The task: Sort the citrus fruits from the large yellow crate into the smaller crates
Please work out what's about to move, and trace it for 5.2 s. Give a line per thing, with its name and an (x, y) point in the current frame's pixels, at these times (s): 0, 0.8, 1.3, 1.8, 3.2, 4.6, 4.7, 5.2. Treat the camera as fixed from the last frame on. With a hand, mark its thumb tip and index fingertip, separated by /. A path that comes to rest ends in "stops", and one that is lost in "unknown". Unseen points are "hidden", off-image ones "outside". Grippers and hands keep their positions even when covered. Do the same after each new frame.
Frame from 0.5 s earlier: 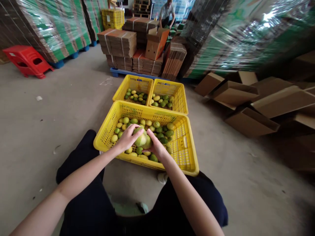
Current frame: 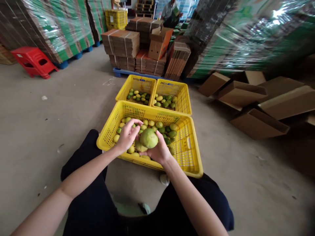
yellow-green citrus fruit: (149, 138) (147, 129) (146, 131) (145, 132) (145, 129) (143, 125) (143, 128) (141, 130)
green citrus fruit: (141, 145) (169, 130) (162, 135) (159, 139) (159, 136) (158, 131) (157, 133) (157, 137)
left hand: (140, 126)/(142, 125) (149, 135)/(148, 120) (143, 134)/(145, 126) (145, 128)/(150, 128) (148, 131)/(145, 120) (144, 131)/(144, 116) (146, 131)/(145, 120) (140, 123)/(144, 124)
right hand: (153, 128)/(140, 134) (166, 127)/(166, 126) (151, 139)/(160, 125) (161, 127)/(154, 132) (159, 129)/(157, 129) (157, 133)/(161, 125) (156, 132)/(158, 128) (158, 130)/(157, 130)

